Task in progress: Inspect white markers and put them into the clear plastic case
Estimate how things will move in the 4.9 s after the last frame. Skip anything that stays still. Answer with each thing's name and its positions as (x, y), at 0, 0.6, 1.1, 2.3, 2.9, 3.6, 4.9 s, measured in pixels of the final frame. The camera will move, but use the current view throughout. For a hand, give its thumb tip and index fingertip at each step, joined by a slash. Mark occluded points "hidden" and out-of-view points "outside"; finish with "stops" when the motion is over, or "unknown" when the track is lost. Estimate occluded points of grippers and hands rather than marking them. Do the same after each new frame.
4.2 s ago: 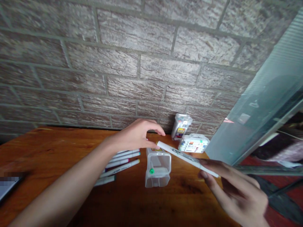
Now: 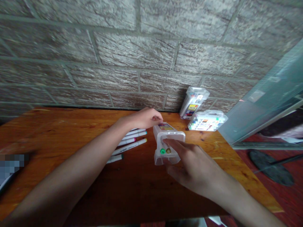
white marker with yellow ends: (129, 147) (129, 147) (129, 147) (132, 141) (128, 107) (183, 118) (178, 125)
left hand: (162, 121)/(163, 124) (161, 122)/(162, 124) (153, 109)/(153, 112) (144, 141)/(143, 144) (112, 97)/(106, 94) (159, 115)/(159, 109) (158, 135)/(160, 129)
right hand: (170, 163)/(162, 146) (170, 164)/(163, 143) (203, 103)/(197, 121) (181, 119)/(181, 130) (195, 113)/(184, 119) (202, 118)/(195, 114) (195, 122)/(194, 110)

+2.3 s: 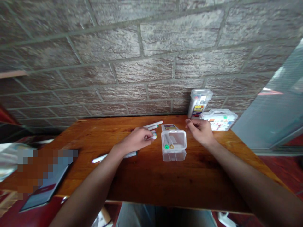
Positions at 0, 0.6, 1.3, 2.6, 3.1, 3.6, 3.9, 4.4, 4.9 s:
white marker with yellow ends: (143, 140) (137, 113) (177, 117) (174, 123) (174, 122) (185, 128) (192, 148) (168, 127) (174, 124)
left hand: (154, 140)/(153, 143) (126, 107)/(122, 104) (159, 116)/(160, 112) (161, 132)/(162, 127) (160, 129)/(160, 125) (172, 148)/(172, 140) (169, 141)/(169, 127) (157, 125)/(158, 124) (163, 125)/(161, 124)
right hand: (186, 119)/(188, 129) (195, 113)/(188, 119) (196, 115)/(192, 113) (190, 119)/(190, 110) (194, 117)/(189, 114) (190, 124)/(184, 122) (183, 138)/(177, 145) (188, 129)/(180, 125) (187, 124)/(185, 119)

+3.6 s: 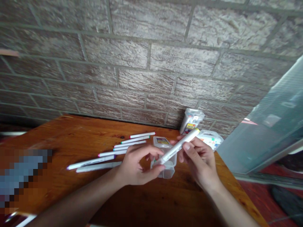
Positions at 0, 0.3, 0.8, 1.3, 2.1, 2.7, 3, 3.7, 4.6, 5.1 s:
white marker with yellow ends: (178, 146) (183, 169) (163, 143) (168, 140) stops
left hand: (162, 165)/(163, 156) (161, 157)/(163, 143) (151, 138)/(151, 137) (157, 139)/(155, 138) (149, 136)/(154, 134) (156, 143)/(155, 137) (157, 141)/(154, 139) (156, 139)/(153, 138) (156, 140)/(154, 137) (153, 138)/(154, 136)
right hand: (184, 143)/(177, 140) (175, 157)/(168, 163) (180, 148)/(173, 142) (180, 143)/(178, 137) (185, 140)/(179, 136) (182, 142)/(178, 135) (178, 144)/(178, 138) (178, 143)/(177, 138) (179, 142)/(178, 137) (181, 140)/(178, 137)

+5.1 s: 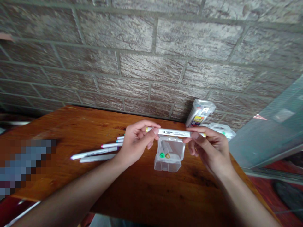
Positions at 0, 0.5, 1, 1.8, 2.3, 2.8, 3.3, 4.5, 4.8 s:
white marker with yellow ends: (175, 133) (175, 132) (175, 130) (173, 125) stops
left hand: (159, 130)/(160, 128) (162, 131)/(160, 129) (160, 127)/(160, 126) (151, 121)/(157, 118) (153, 122)/(157, 120) (150, 121)/(156, 119) stops
right hand: (192, 133)/(188, 130) (189, 133)/(187, 129) (191, 130)/(191, 128) (197, 127)/(192, 124) stops

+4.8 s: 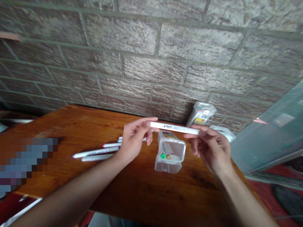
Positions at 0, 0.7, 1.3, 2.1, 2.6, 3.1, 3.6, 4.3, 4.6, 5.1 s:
white marker with yellow ends: (174, 127) (174, 128) (174, 128) (175, 129) stops
left hand: (152, 122)/(157, 119) (152, 123)/(159, 119) (151, 122)/(158, 118) (163, 129)/(161, 125) (164, 132)/(161, 128) (162, 131)/(161, 128) (164, 132)/(161, 129) (164, 132)/(161, 128) (165, 133)/(160, 131) (162, 131)/(161, 128)
right hand: (198, 130)/(192, 127) (199, 130)/(193, 127) (201, 129)/(192, 126) (191, 132)/(190, 128) (186, 135)/(190, 132) (188, 134)/(190, 130) (189, 133)/(189, 130) (190, 133)/(190, 130) (185, 136)/(189, 132) (187, 135)/(189, 131)

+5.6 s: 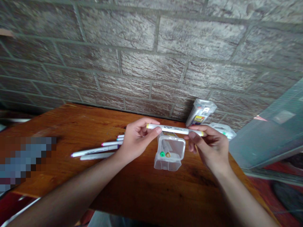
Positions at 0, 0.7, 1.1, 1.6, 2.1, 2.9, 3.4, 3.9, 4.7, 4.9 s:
left hand: (162, 130)/(160, 127) (162, 128)/(161, 125) (159, 125)/(160, 121) (153, 122)/(159, 118) (151, 121)/(158, 118) (149, 120)/(158, 117) (150, 120)/(157, 116) (149, 120)/(156, 116) (151, 120)/(157, 117) (153, 121)/(158, 117)
right hand: (189, 131)/(188, 129) (190, 131)/(189, 127) (193, 129)/(190, 125) (197, 128)/(191, 124) (199, 129)/(192, 124) (197, 128)/(190, 124) (200, 127)/(191, 124) stops

